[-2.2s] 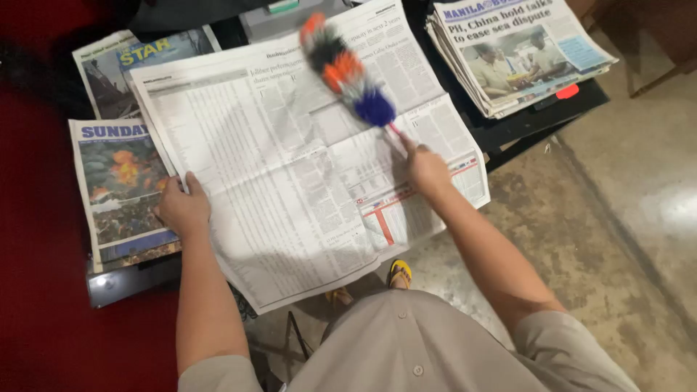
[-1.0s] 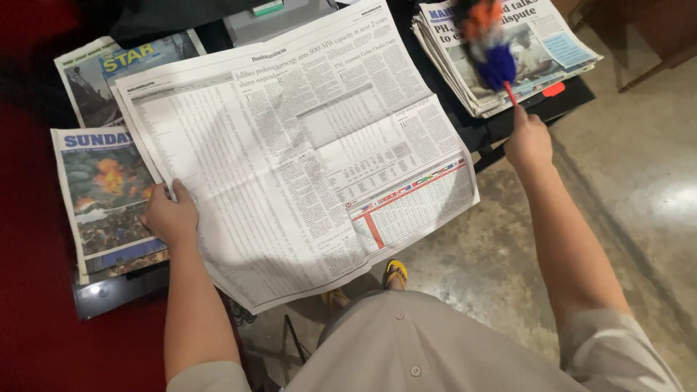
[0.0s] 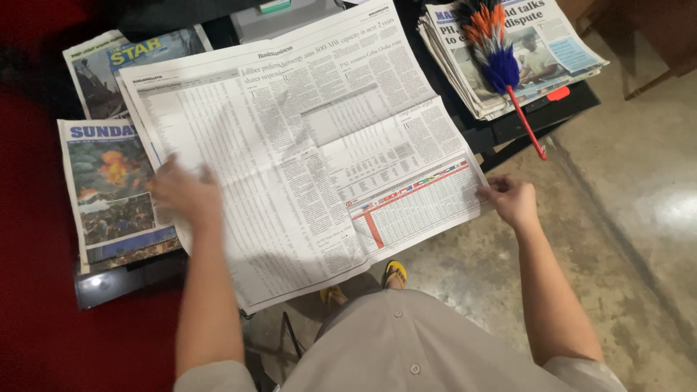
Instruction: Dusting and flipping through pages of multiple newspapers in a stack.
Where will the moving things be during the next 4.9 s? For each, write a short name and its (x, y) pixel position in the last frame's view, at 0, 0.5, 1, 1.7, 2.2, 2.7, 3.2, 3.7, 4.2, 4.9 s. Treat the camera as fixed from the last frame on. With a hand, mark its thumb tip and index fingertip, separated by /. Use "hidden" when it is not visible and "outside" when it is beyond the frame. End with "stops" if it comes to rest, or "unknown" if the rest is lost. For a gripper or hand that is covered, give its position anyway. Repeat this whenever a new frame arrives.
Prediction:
multicolored feather duster with red handle: (500, 65) (500, 65) (500, 65) (500, 65) (345, 104) (316, 156) (315, 231) (359, 223) (494, 66) (495, 61)
left hand: (203, 167)/(172, 156) (348, 188)/(331, 166) (299, 152)/(291, 154) (205, 211)/(192, 217) (185, 182)/(173, 190) stops
right hand: (477, 192)/(488, 186) (467, 179)/(473, 182) (346, 233)/(346, 234) (444, 130)/(452, 129) (390, 189)/(392, 164) (381, 223)/(375, 206) (391, 257)/(374, 242) (424, 255)/(417, 247) (515, 128)/(517, 105) (466, 174)/(471, 169)

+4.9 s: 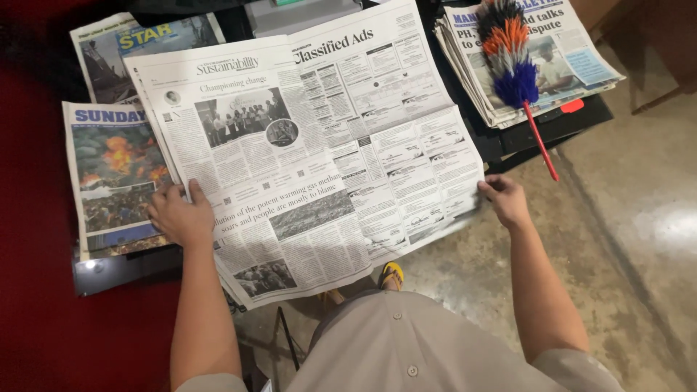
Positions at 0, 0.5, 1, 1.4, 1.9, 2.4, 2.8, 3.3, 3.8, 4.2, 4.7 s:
multicolored feather duster with red handle: (515, 76) (515, 76) (515, 76) (515, 76) (515, 76) (515, 76) (515, 76) (404, 97) (327, 159) (376, 164) (371, 188)
left hand: (195, 182)/(185, 190) (193, 181)/(183, 189) (193, 180)/(183, 188) (198, 177)/(186, 184) (272, 159)/(271, 159) (211, 189)/(207, 190) (205, 199)/(196, 205) (196, 178)/(182, 186) (196, 182)/(186, 188) stops
right hand: (477, 185)/(483, 180) (485, 193)/(492, 187) (487, 187)/(492, 185) (390, 226)/(383, 215) (305, 256)/(310, 251) (376, 161)/(387, 137) (392, 153)/(403, 133) (421, 177)/(421, 165) (374, 219)/(374, 210) (411, 232)/(409, 225) (407, 239)/(401, 228)

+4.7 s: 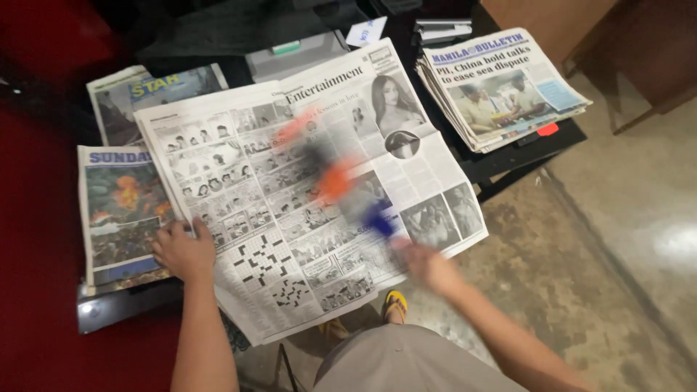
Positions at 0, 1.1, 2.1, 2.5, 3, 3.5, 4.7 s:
multicolored feather duster with red handle: (368, 212) (466, 116) (478, 100) (478, 100) (473, 107) (394, 216) (472, 185)
open broadsheet newspaper: (321, 187) (322, 182) (322, 180) (311, 146) (316, 164) (320, 167) (296, 179)
left hand: (197, 220)/(188, 227) (188, 220)/(184, 226) (182, 207)/(176, 204) (169, 161)/(149, 158) (209, 173)/(174, 162) (365, 252)/(356, 227) (401, 239)/(390, 240)
right hand: (407, 260)/(400, 250) (500, 171)/(495, 147) (439, 162)/(452, 153) (429, 122)/(447, 92) (482, 147)/(499, 127) (455, 244)/(447, 234) (504, 242)/(503, 237)

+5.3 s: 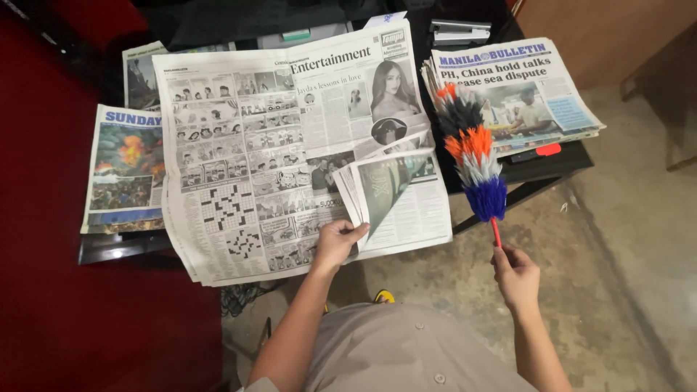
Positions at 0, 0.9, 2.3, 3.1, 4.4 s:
multicolored feather duster with red handle: (485, 189) (395, 178) (288, 144) (368, 210) (488, 107)
open broadsheet newspaper: (305, 158) (313, 158) (320, 159) (319, 152) (326, 160)
left hand: (367, 229)/(359, 233) (243, 278)/(237, 274) (203, 178)/(194, 182) stops
right hand: (498, 249)/(496, 247) (441, 233)/(433, 220) (348, 208)/(348, 194) (413, 290)/(415, 279) (462, 216)/(474, 216)

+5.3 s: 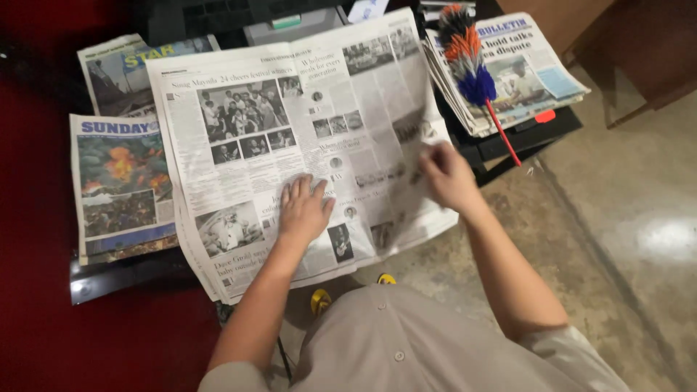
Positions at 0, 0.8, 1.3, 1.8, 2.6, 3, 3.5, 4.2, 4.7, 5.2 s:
multicolored feather duster with red handle: (475, 81) (475, 81) (472, 77) (329, 120) (355, 225) (493, 85) (478, 81) stops
left hand: (332, 201)/(323, 183) (204, 197)/(193, 204) (191, 191)/(181, 199) (186, 199)/(181, 205) (192, 198)/(182, 204) (191, 200)/(182, 208) (191, 200)/(181, 205) (248, 195)/(235, 183) (319, 185)/(326, 182) (216, 196)/(206, 197)
right hand: (421, 162)/(426, 158) (373, 183)/(386, 156) (492, 137)/(496, 132) (375, 184)/(372, 172) (424, 271)/(418, 261) (503, 174)/(505, 145) (457, 173)/(467, 163) (461, 197)/(468, 192) (347, 236)/(347, 232) (364, 182)/(376, 154)

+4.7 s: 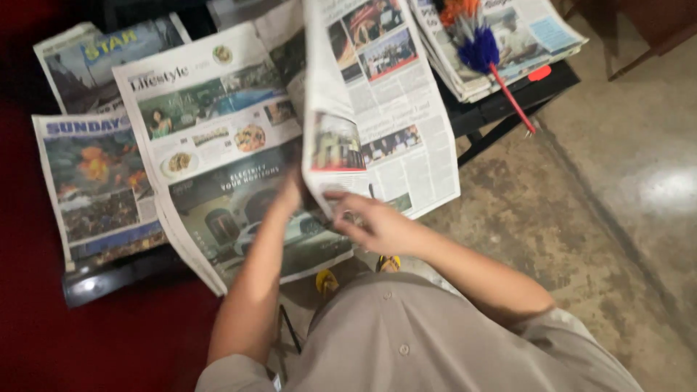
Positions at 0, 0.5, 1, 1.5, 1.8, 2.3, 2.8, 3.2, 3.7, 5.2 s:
multicolored feather duster with red handle: (477, 46) (477, 46) (477, 46) (321, 134) (397, 93) (378, 131) (449, 65) (461, 51) stops
left hand: (310, 168)/(316, 163) (201, 185)/(191, 186) (189, 191)/(176, 200) (173, 164)/(163, 174) (177, 176)/(165, 182) (173, 176)/(164, 185) (165, 179)/(156, 187) (163, 178)/(155, 189) (160, 181)/(153, 192) (181, 190)/(173, 198)
right hand: (339, 226)/(339, 222) (356, 163)/(368, 131) (466, 114)/(487, 99) (390, 185)/(390, 175) (423, 180)/(430, 171) (423, 212)/(419, 204) (491, 143)/(492, 143) (479, 127)/(485, 116) (459, 168)/(464, 166) (350, 164)/(365, 132)

